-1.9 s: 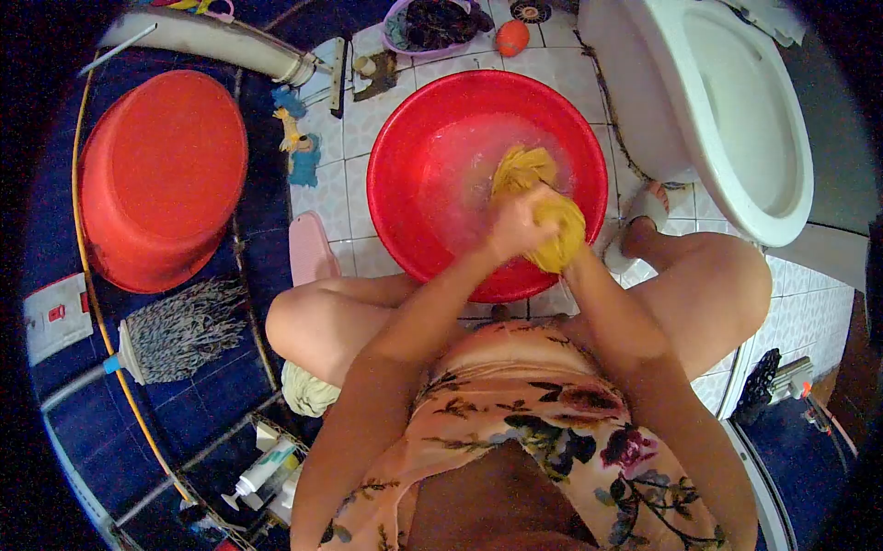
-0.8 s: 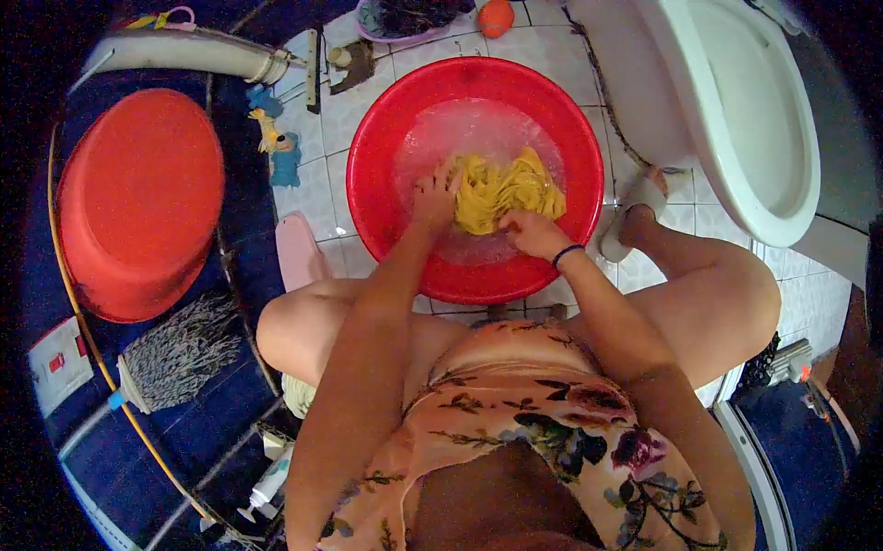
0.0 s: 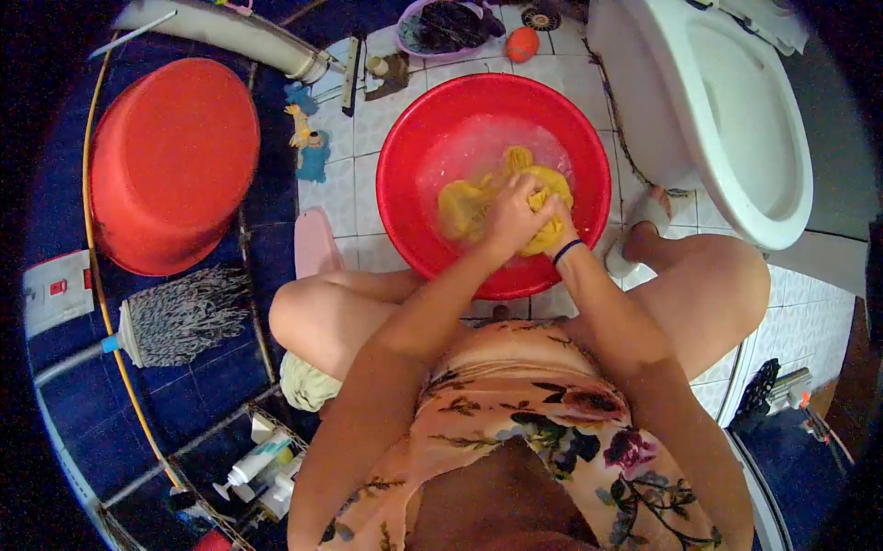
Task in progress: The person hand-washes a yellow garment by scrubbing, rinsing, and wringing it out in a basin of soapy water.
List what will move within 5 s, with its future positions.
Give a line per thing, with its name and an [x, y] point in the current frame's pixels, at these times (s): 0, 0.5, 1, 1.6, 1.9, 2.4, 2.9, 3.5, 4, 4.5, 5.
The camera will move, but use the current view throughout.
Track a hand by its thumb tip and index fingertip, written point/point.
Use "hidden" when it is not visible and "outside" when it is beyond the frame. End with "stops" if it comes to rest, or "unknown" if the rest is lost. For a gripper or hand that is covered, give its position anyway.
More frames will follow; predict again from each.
yellow garment: [521, 200] [506, 175] [509, 179] [509, 200] [508, 200] [504, 199] [530, 198] [522, 178] [530, 185] [537, 204] [505, 181]
left hand: [551, 198]/[537, 186] [469, 167]/[464, 154] [475, 181]/[471, 156] [495, 208]/[480, 197] [494, 211]/[484, 170] [462, 200]/[461, 168] [521, 200]/[520, 179] [479, 180]/[475, 170] [507, 203]/[502, 187] [524, 181]/[520, 188] [509, 172]/[496, 152]
right hand: [545, 188]/[530, 183] [555, 182]/[561, 175] [514, 207]/[515, 208] [523, 182]/[513, 180] [501, 214]/[490, 195] [545, 176]/[545, 167] [545, 179]/[519, 193] [544, 180]/[537, 163] [541, 189]/[551, 195] [535, 192]/[522, 188] [505, 223]/[503, 193]

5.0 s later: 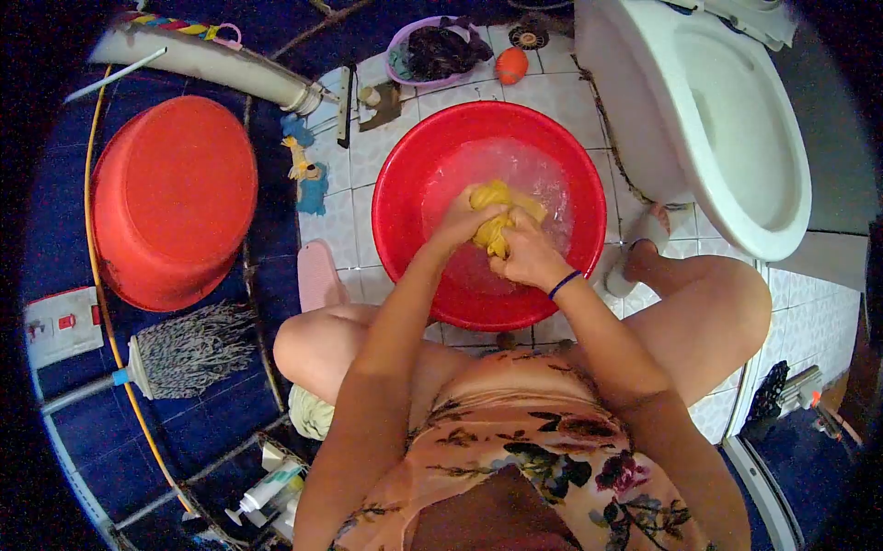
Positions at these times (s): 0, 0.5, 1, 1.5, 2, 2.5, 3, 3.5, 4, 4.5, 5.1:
yellow garment: [497, 215] [501, 223] [532, 202] [526, 201] [522, 209] [504, 196] [504, 197] [503, 198] [504, 203] [500, 205] [502, 197]
left hand: [500, 205]/[487, 184] [464, 207]/[451, 193] [521, 204]/[503, 189] [545, 241]/[540, 220] [511, 252]/[508, 230] [488, 230]/[478, 194] [497, 242]/[494, 203] [516, 256]/[516, 251] [493, 233]/[494, 228] [497, 252]/[490, 200] [487, 204]/[497, 170]
right hand: [498, 258]/[495, 227] [526, 218]/[525, 216] [520, 218]/[511, 207] [541, 211]/[526, 207] [536, 213]/[536, 211] [529, 211]/[521, 207] [527, 211]/[517, 206] [515, 229]/[501, 217] [521, 235]/[522, 221] [508, 238]/[504, 233] [533, 211]/[528, 172]

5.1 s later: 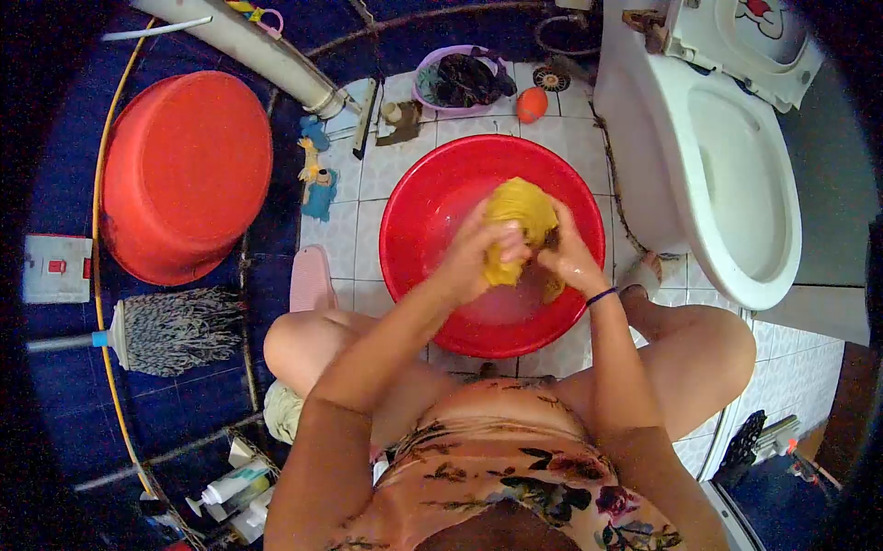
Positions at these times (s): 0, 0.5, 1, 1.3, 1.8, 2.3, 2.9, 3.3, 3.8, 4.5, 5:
yellow garment: [517, 227] [504, 237] [518, 246] [522, 245] [518, 256] [501, 237] [526, 245] [521, 248] [506, 248] [520, 245] [531, 255]
left hand: [507, 230]/[518, 200] [465, 214]/[458, 192] [469, 239]/[467, 224] [546, 284]/[544, 254] [571, 278]/[566, 272] [467, 246]/[455, 227] [563, 290]/[562, 270] [569, 274]/[567, 265] [459, 245]/[462, 231] [543, 264]/[540, 258] [524, 233]/[519, 232]
right hand: [541, 245]/[542, 207] [542, 235]/[556, 199] [498, 267]/[501, 270] [545, 238]/[517, 243] [555, 249]/[537, 239] [520, 258]/[523, 246] [546, 245]/[528, 244] [555, 240]/[536, 231] [537, 267]/[535, 262] [531, 242]/[513, 241] [533, 247]/[523, 239]

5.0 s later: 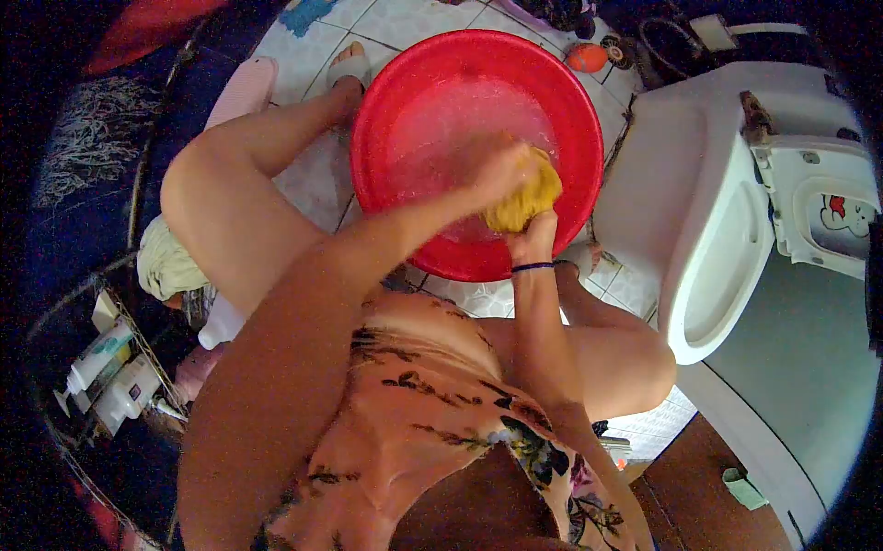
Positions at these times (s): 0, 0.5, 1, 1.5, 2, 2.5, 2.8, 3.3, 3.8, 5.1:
yellow garment: [524, 193] [500, 162] [508, 193] [519, 193] [503, 171] [511, 194] [508, 183] [510, 175] [536, 218] [534, 210]
left hand: [529, 168]/[522, 163] [463, 173]/[469, 158] [519, 179]/[516, 171] [513, 175]/[510, 164] [465, 188]/[467, 164] [539, 224]/[539, 218] [471, 151]/[470, 140] [484, 190]/[490, 180] [566, 226]/[567, 202] [536, 202]/[538, 188]
right hand: [537, 190]/[525, 174] [521, 192]/[516, 194] [530, 189]/[513, 175] [550, 197]/[536, 178] [522, 197]/[520, 202] [540, 200]/[518, 189] [546, 199]/[538, 176] [529, 193]/[523, 194] [565, 190]/[543, 170] [553, 191]/[536, 173]

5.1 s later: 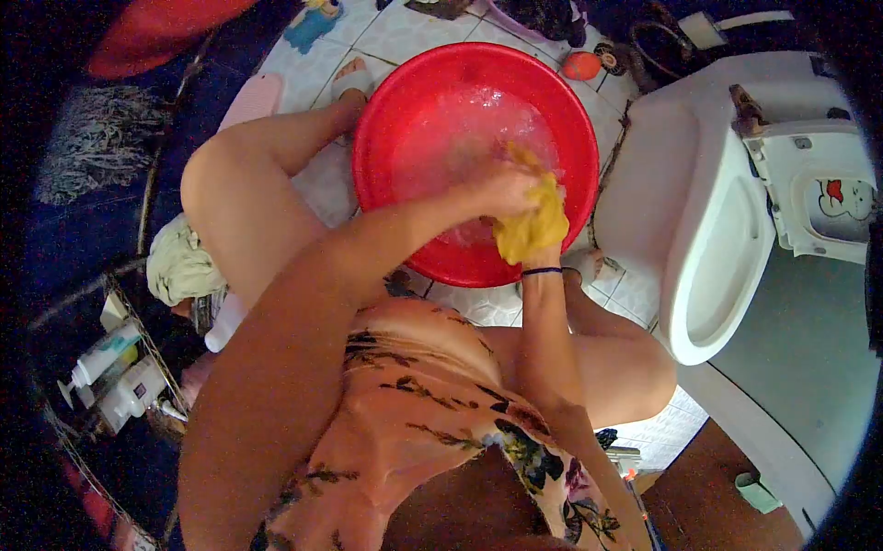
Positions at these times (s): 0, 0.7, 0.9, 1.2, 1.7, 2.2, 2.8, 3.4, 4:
yellow garment: [530, 214] [515, 188] [526, 201] [526, 215] [523, 208] [511, 195] [530, 201] [483, 193] [506, 203]
left hand: [532, 206]/[534, 192] [499, 207]/[503, 190] [556, 265]/[558, 249] [536, 176]/[531, 176] [511, 166]/[508, 168] [493, 129]/[504, 136] [540, 153]/[573, 107] [470, 40]/[514, 17] [438, 136]/[442, 110]
right hand: [547, 194]/[530, 177] [539, 199]/[530, 206] [561, 204]/[533, 187] [544, 195]/[534, 183] [557, 198]/[549, 184] [562, 190]/[555, 183] [580, 195]/[568, 181] [494, 223]/[511, 193] [648, 202]/[659, 198]

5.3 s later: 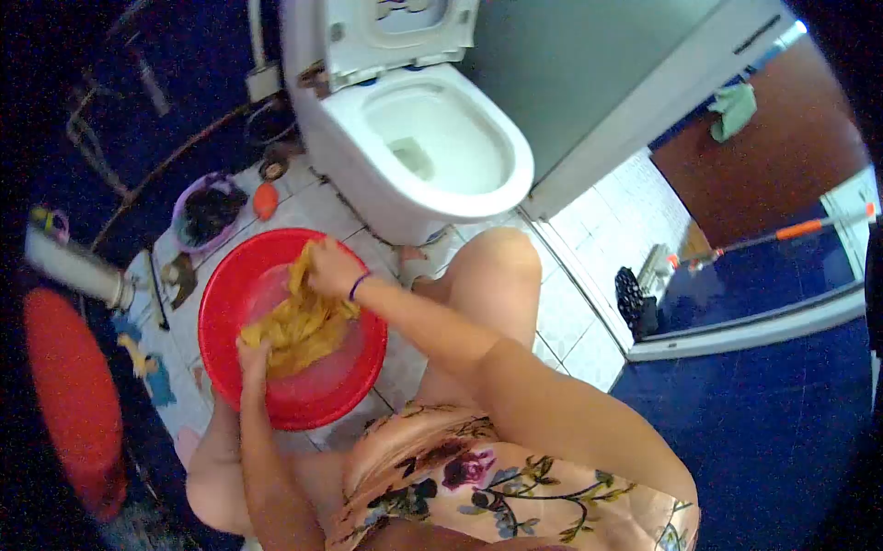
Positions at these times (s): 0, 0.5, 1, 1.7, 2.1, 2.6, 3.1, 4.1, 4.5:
yellow garment: [301, 325] [315, 311] [300, 326] [304, 324] [288, 327] [302, 316] [292, 329] [315, 321] [286, 329]
left hand: [267, 339]/[248, 324] [305, 356]/[296, 335] [276, 341]/[271, 325] [282, 322]/[274, 313] [265, 354]/[256, 345] [361, 322]/[351, 318] [267, 342]/[258, 334] [303, 311]/[297, 304] [254, 348]/[234, 339]
right hand: [310, 280]/[313, 253] [317, 346]/[314, 337] [310, 328]/[321, 331] [302, 305]/[290, 307] [300, 320]/[309, 313] [321, 302]/[306, 308] [314, 327]/[309, 322] [308, 307]/[300, 310] [318, 325]/[324, 310]

